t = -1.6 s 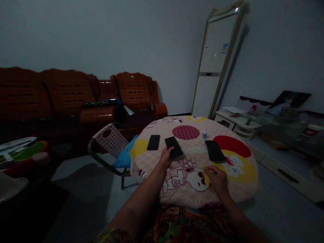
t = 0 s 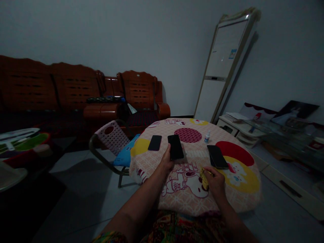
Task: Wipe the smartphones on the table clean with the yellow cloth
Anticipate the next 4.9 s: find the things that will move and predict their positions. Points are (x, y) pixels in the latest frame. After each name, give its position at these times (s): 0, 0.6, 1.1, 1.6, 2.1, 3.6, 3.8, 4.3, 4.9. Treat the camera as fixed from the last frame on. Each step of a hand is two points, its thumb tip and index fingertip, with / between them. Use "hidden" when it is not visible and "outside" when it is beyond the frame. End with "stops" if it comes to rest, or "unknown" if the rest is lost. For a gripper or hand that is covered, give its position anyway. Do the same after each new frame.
black smartphone: (176, 147) (181, 154) (181, 157) (184, 158) (188, 155) (184, 154) stops
yellow cloth: (204, 180) (202, 173) (204, 174) (205, 177) (202, 178) (197, 165) (196, 164) stops
left hand: (171, 144)/(179, 145) (175, 149)/(186, 153) (176, 153)/(187, 156) (178, 152)/(189, 156) (180, 149)/(194, 153) (176, 150)/(187, 149) stops
right hand: (205, 171)/(203, 169) (203, 164)/(202, 163) (206, 167)/(204, 166) (207, 169)/(205, 168) (205, 170)/(202, 168) (198, 164)/(195, 161) stops

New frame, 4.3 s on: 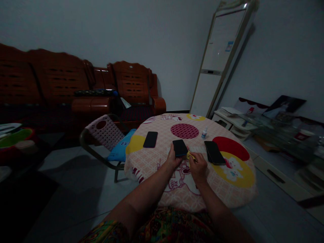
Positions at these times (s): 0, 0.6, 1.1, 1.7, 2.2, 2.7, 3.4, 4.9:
yellow cloth: (190, 157) (190, 156) (188, 156) (185, 159) (184, 158) (185, 158) (183, 158) (181, 157)
right hand: (192, 156)/(189, 154) (192, 156)/(189, 154) (190, 156)/(187, 154) (186, 158)/(183, 156) (185, 159)/(182, 158) (186, 159)/(182, 158) (184, 158)/(181, 158) (183, 160)/(179, 160)

